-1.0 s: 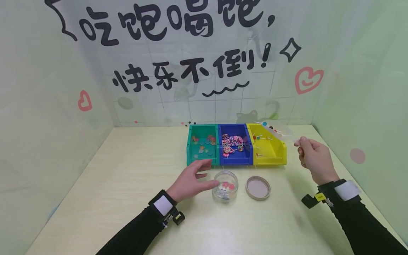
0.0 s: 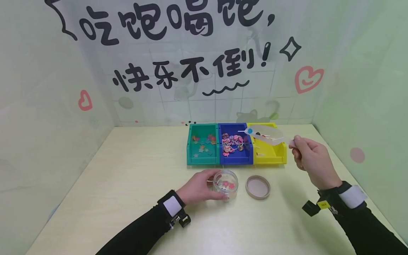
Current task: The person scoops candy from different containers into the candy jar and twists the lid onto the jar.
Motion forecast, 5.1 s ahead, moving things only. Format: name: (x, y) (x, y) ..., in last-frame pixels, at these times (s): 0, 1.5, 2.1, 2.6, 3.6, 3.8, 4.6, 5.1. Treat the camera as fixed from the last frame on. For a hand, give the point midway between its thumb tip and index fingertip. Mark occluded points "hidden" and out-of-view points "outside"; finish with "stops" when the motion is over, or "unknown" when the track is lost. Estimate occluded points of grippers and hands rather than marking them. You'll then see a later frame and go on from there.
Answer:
translucent plastic scoop: (269, 135) (250, 172) (249, 171) (246, 171) (235, 142) (233, 137) (221, 131) (216, 142)
left hand: (222, 182) (222, 182) (222, 182) (222, 181) (199, 150) (192, 144) (186, 140) (187, 142)
right hand: (285, 142) (263, 164) (264, 165) (262, 165) (250, 153) (248, 149) (232, 140) (221, 144)

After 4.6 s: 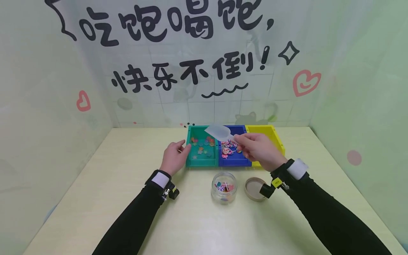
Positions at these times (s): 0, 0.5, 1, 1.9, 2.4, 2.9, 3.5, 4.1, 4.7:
translucent plastic scoop: (221, 133) (215, 144) (211, 152) (203, 144) (198, 149) (201, 147) (205, 146) (210, 138) (219, 133)
right hand: (231, 142) (221, 146) (212, 152) (204, 148) (201, 154) (207, 150) (214, 151) (221, 146) (231, 143)

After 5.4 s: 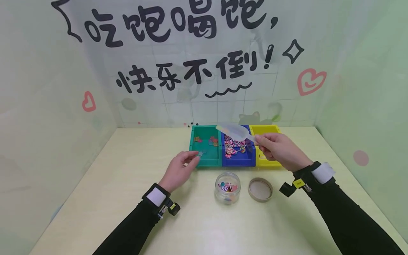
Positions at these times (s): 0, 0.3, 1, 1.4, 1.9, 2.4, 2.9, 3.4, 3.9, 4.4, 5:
translucent plastic scoop: (237, 132) (243, 136) (256, 149) (257, 160) (253, 174) (251, 175) (250, 174) (248, 167) (249, 152) (253, 140) (247, 145)
left hand: (197, 154) (203, 158) (222, 180) (224, 182) (224, 182) (224, 182) (224, 182) (219, 171) (205, 154) (189, 140) (190, 142)
right hand: (251, 144) (260, 149) (276, 159) (277, 165) (271, 173) (269, 173) (269, 174) (268, 169) (268, 160) (267, 149) (259, 149)

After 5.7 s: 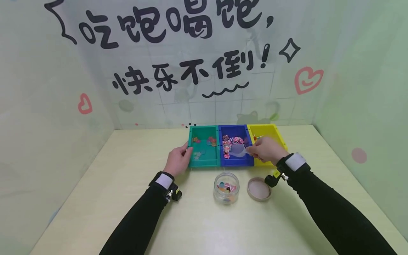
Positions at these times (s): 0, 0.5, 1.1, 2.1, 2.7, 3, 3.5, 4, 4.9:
translucent plastic scoop: (238, 150) (233, 146) (232, 148) (232, 149) (233, 149) (235, 145) (239, 140) (243, 137) (255, 135)
left hand: (189, 144) (189, 143) (188, 144) (189, 144) (189, 144) (188, 144) (188, 144) (185, 144) (191, 152)
right hand: (245, 153) (235, 153) (233, 154) (237, 153) (238, 152) (242, 154) (245, 150) (252, 146) (268, 141)

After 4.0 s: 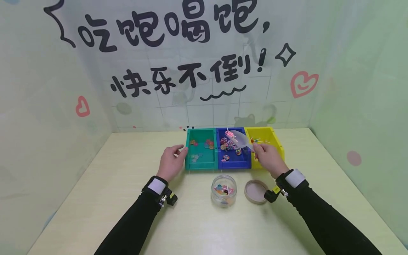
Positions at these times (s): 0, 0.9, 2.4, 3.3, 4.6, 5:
translucent plastic scoop: (240, 140) (252, 138) (254, 161) (245, 177) (244, 167) (246, 155)
left hand: (183, 146) (189, 154) (219, 185) (220, 185) (218, 178) (210, 165)
right hand: (250, 149) (264, 143) (271, 159) (258, 167) (263, 170) (264, 167)

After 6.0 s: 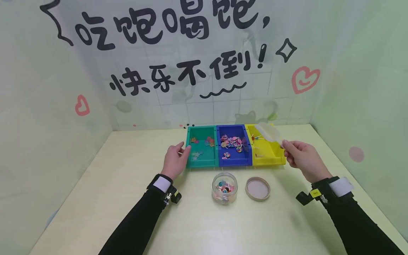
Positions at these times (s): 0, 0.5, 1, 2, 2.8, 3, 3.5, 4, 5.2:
translucent plastic scoop: (269, 133) (270, 142) (267, 144) (261, 148) (265, 143) (265, 142) (270, 138) (273, 135) (260, 143)
left hand: (185, 144) (187, 145) (187, 145) (188, 145) (187, 145) (187, 145) (184, 143) (193, 149) (220, 184)
right hand: (275, 145) (274, 150) (269, 153) (264, 154) (267, 152) (269, 151) (277, 147) (283, 144) (277, 148)

